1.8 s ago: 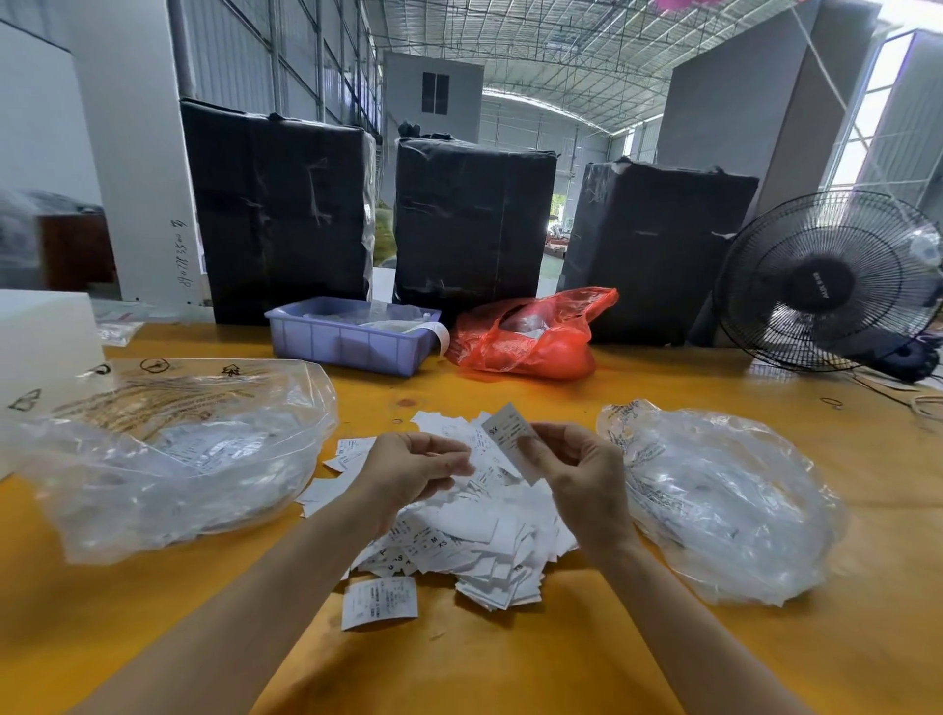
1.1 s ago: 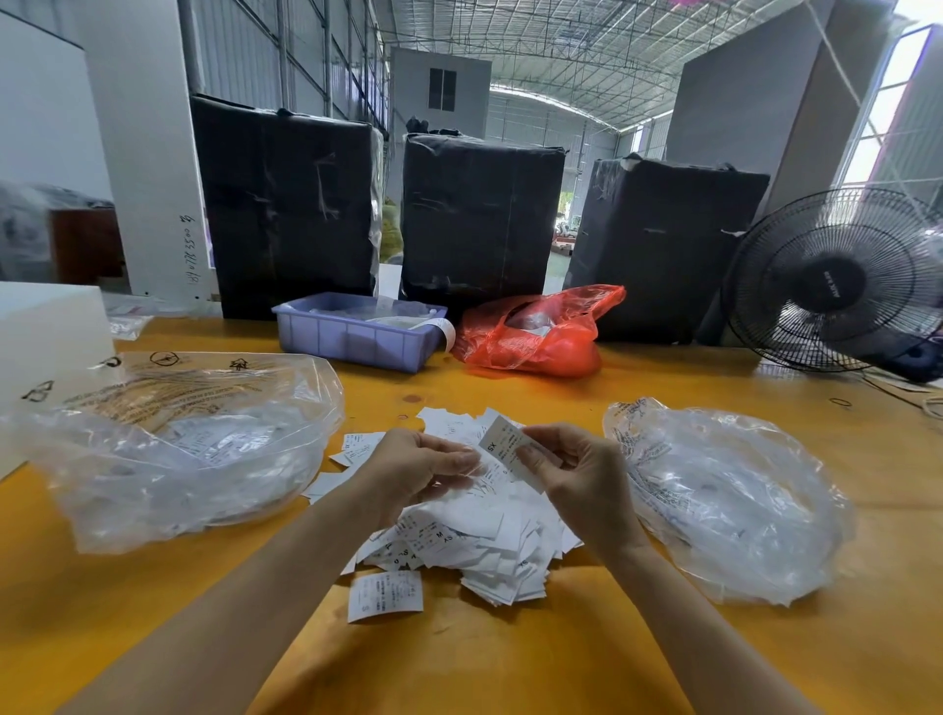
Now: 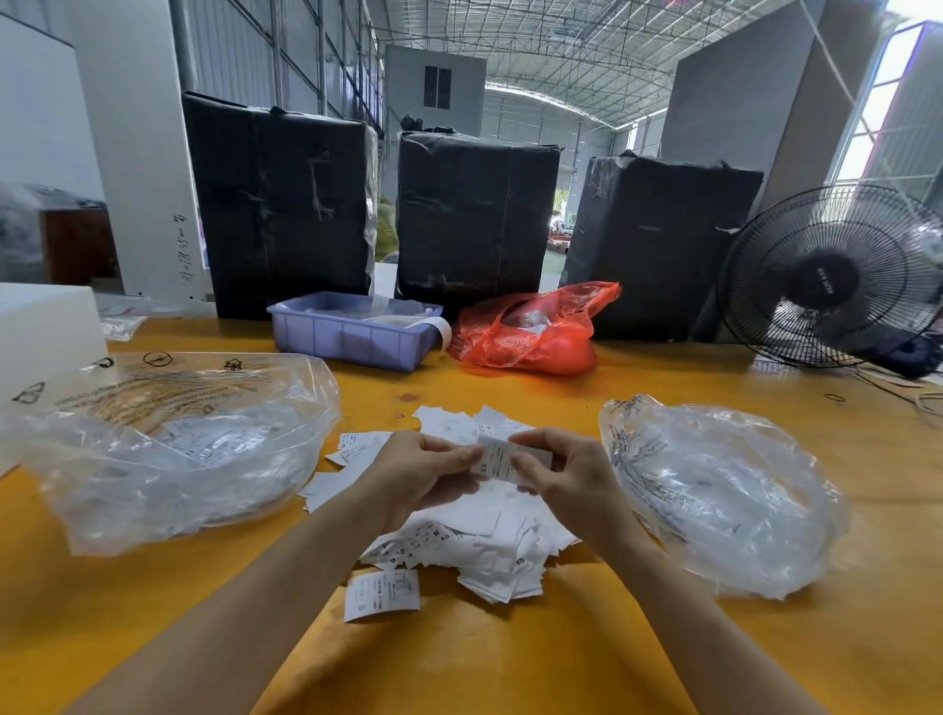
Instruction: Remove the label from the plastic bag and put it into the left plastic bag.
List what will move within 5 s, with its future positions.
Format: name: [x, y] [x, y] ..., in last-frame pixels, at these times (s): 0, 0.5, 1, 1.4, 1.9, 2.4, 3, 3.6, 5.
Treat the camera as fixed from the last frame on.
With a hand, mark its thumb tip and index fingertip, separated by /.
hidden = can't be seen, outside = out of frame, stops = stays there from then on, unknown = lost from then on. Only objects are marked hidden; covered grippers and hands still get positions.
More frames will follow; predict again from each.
white printed label: [508, 460] [510, 447] [513, 441] [501, 464] [481, 490] [478, 468] [486, 501] [493, 473] hidden
small clear plastic sleeve: [485, 464] [483, 462] [482, 457] [484, 463] [481, 490] [478, 468] [486, 498] [493, 473] hidden
left hand: [485, 451]/[486, 461] [482, 448]/[485, 456] [481, 449]/[482, 455] [479, 449]/[481, 459] [495, 469]/[493, 476] [489, 442]/[491, 447] [494, 459]/[495, 464] [500, 466]/[491, 482] [303, 378]/[294, 377]
right hand: [510, 453]/[505, 442] [519, 443]/[514, 436] [525, 440]/[520, 430] [506, 461]/[502, 456] [493, 478]/[500, 460] [481, 472]/[487, 425] [494, 476]/[490, 446] [516, 450]/[512, 442] [696, 467]/[706, 471]

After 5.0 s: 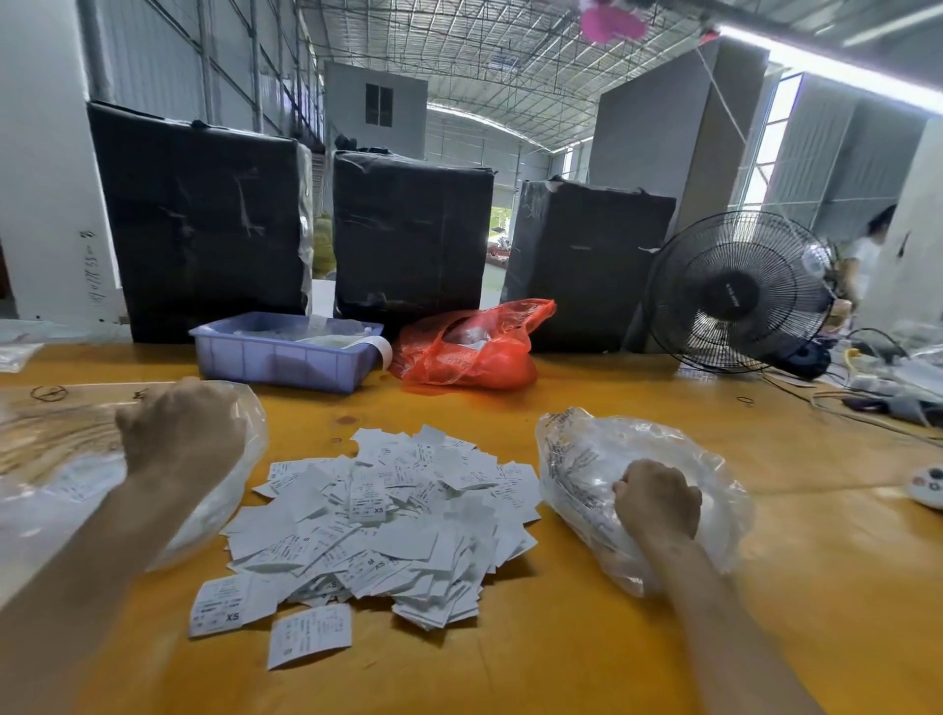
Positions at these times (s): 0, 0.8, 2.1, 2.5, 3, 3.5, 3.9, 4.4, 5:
white printed label: hidden hidden hidden [442, 493] [452, 466] [441, 476] stops
small clear plastic sleeve: hidden [436, 484] [385, 479] [392, 470] [405, 482] [416, 491] stops
left hand: [224, 407]/[214, 406] [449, 449]/[454, 495] [390, 485]/[374, 460] [387, 449]/[391, 467] [403, 472]/[402, 477] [418, 487]/[414, 487] [420, 487]/[413, 489] [419, 495]/[412, 492] [423, 498]/[416, 494]
right hand: [624, 473]/[633, 476] [434, 480]/[439, 463] [391, 540]/[409, 526] [445, 490]/[444, 496] [455, 465]/[452, 458] [444, 467]/[438, 468] [448, 465]/[442, 461] [445, 466]/[440, 467] [446, 468]/[441, 472]

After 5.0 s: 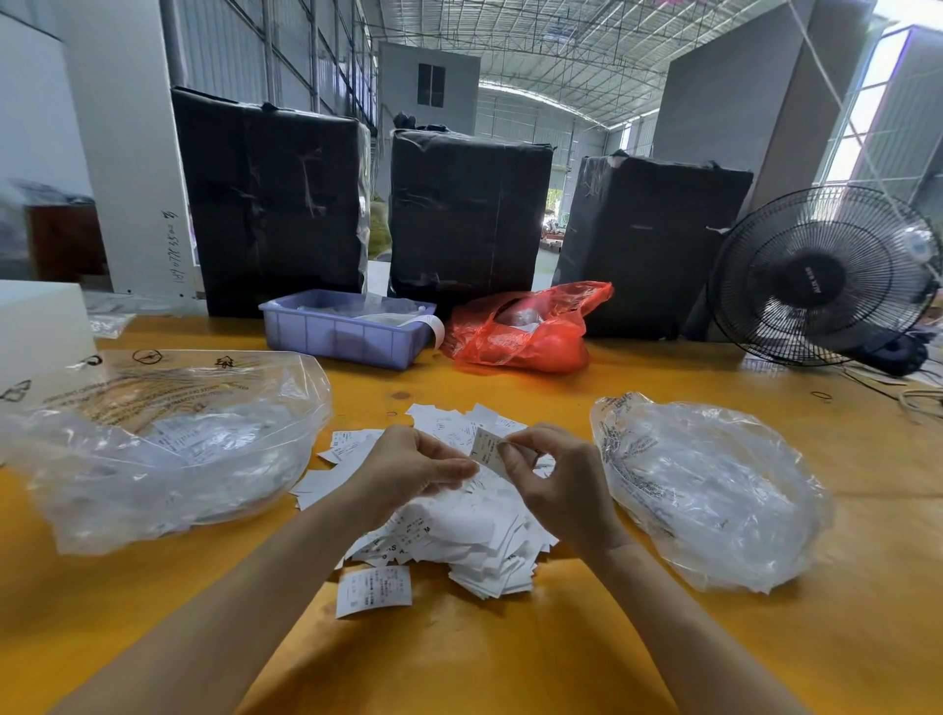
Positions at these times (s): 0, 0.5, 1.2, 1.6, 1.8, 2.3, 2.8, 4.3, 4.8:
white printed label: [492, 453] [488, 459] [481, 467] [492, 454] [474, 466] [460, 469] [479, 475] hidden hidden
small clear plastic sleeve: [477, 470] [480, 468] [481, 467] [492, 454] [474, 466] [460, 469] [479, 475] hidden hidden
small clear plastic sleeve: hidden hidden hidden hidden hidden hidden hidden [634, 398] [485, 459]
left hand: [480, 472]/[473, 469] [483, 469]/[472, 469] [491, 449]/[487, 456] [484, 426]/[482, 447] [479, 421]/[477, 441] [468, 410]/[479, 429] [488, 422]/[488, 449] [353, 356]/[331, 349] [498, 448]/[492, 453]
right hand: [503, 445]/[499, 448] [497, 454]/[496, 461] [478, 468]/[505, 421] [503, 445]/[504, 409] [491, 449]/[482, 420] [471, 468]/[467, 448] [500, 443]/[499, 448] [615, 400]/[612, 417] [472, 468]/[471, 480]

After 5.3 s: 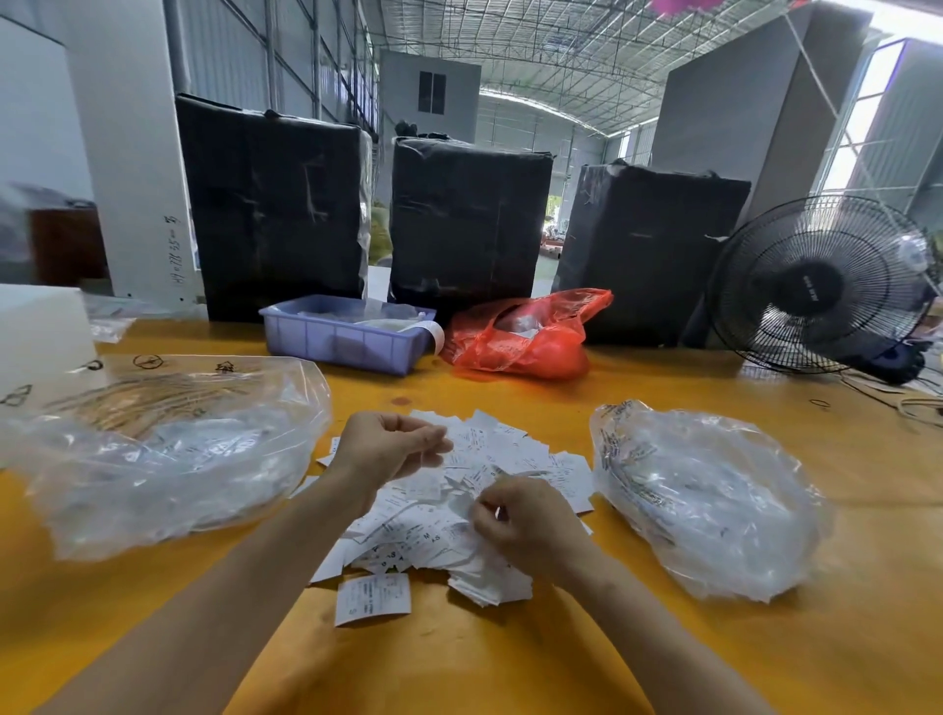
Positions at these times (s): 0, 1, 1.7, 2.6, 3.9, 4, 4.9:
white printed label: hidden [524, 445] [514, 450] [505, 464] [476, 496] [473, 498] [475, 489]
small clear plastic sleeve: [449, 442] [485, 468] [489, 470] [491, 467] [476, 496] [473, 498] [475, 486]
left hand: [445, 431]/[439, 436] [489, 476]/[473, 459] [495, 481]/[477, 462] [493, 486]/[481, 462] [490, 467]/[499, 476] [488, 465]/[498, 476] [484, 431]/[482, 450]
right hand: [472, 502]/[495, 532] [506, 444]/[509, 439] [495, 448]/[509, 460] [484, 477]/[503, 480] [488, 487]/[492, 464] [483, 486]/[485, 464] [482, 475]/[485, 459]

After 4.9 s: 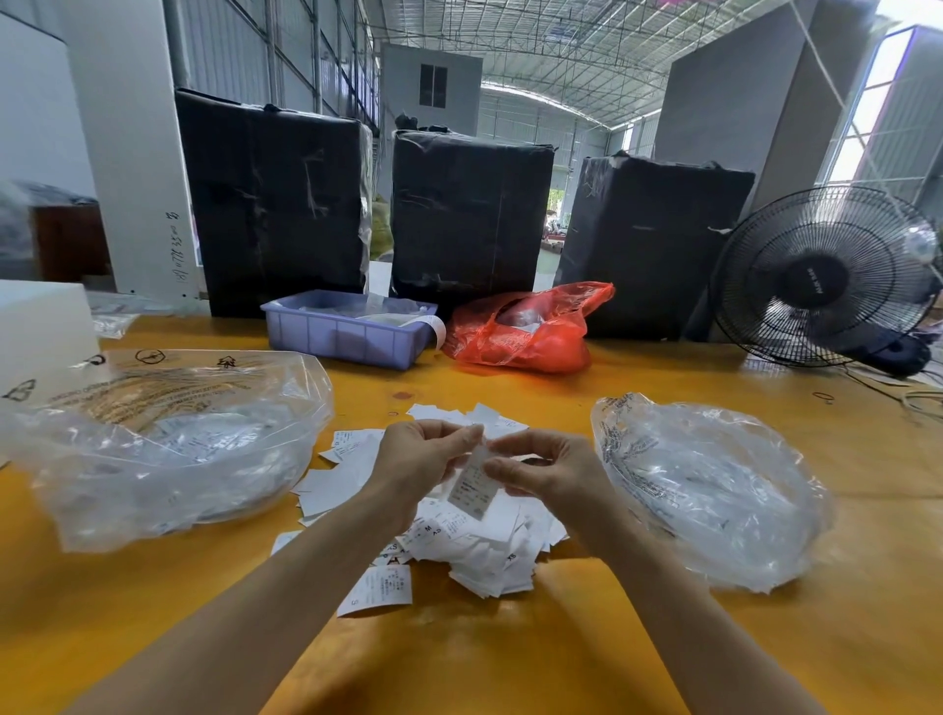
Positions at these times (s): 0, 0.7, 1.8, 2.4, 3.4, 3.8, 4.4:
white printed label: [476, 482] [463, 442] hidden hidden hidden hidden hidden
small clear plastic sleeve: [476, 479] [463, 442] hidden hidden hidden hidden hidden
small clear plastic sleeve: hidden hidden hidden hidden [535, 424] [492, 458] [459, 448]
left hand: [484, 425]/[482, 443] [452, 441]/[452, 435] [233, 392]/[200, 376] [396, 401]/[384, 362] [545, 435]/[522, 378] [506, 485]/[496, 455] [457, 435]/[459, 446]
right hand: [483, 467]/[485, 452] [510, 448]/[515, 442] [672, 469]/[685, 470] [679, 456]/[681, 480] [536, 437]/[527, 443] [499, 451]/[495, 474] [505, 497]/[510, 517]

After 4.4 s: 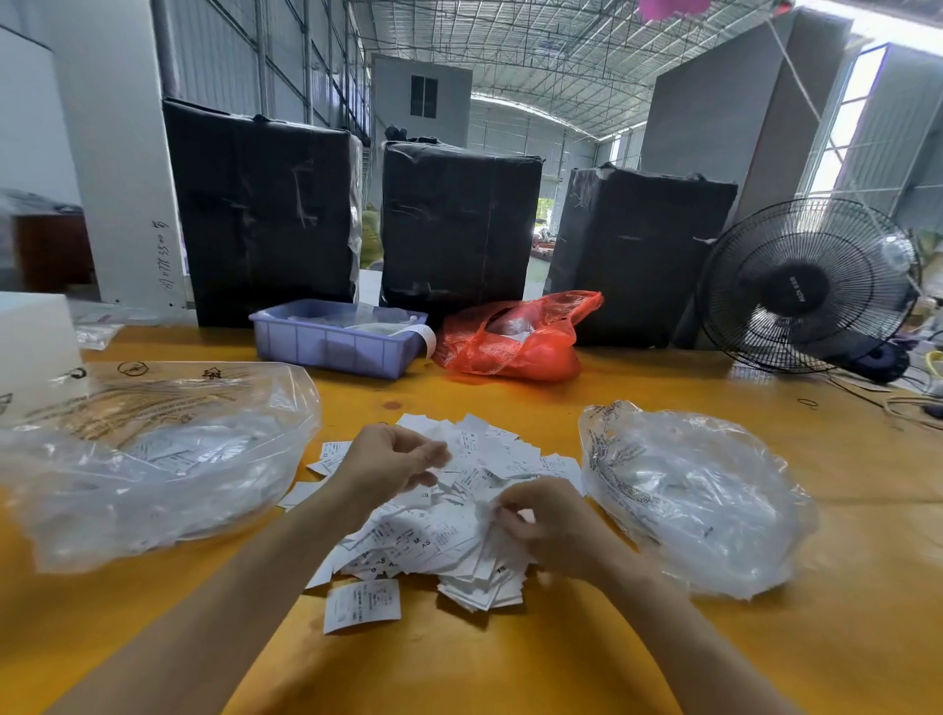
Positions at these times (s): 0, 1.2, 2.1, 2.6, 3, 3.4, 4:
white printed label: hidden [510, 463] [507, 466] [509, 468] [498, 499] [486, 475] [494, 461]
small clear plastic sleeve: [448, 458] [479, 478] [483, 483] [485, 484] [495, 496] [486, 475] [494, 461]
left hand: [447, 446]/[448, 457] [474, 474]/[474, 477] [485, 481]/[480, 484] [489, 482]/[486, 484] [481, 480]/[480, 485] [488, 459]/[485, 470] [491, 442]/[487, 461]
right hand: [494, 508]/[499, 528] [514, 450]/[508, 450] [513, 452]/[510, 446] [514, 454]/[511, 449] [495, 482]/[491, 479] [484, 483]/[502, 444] [498, 478]/[500, 431]

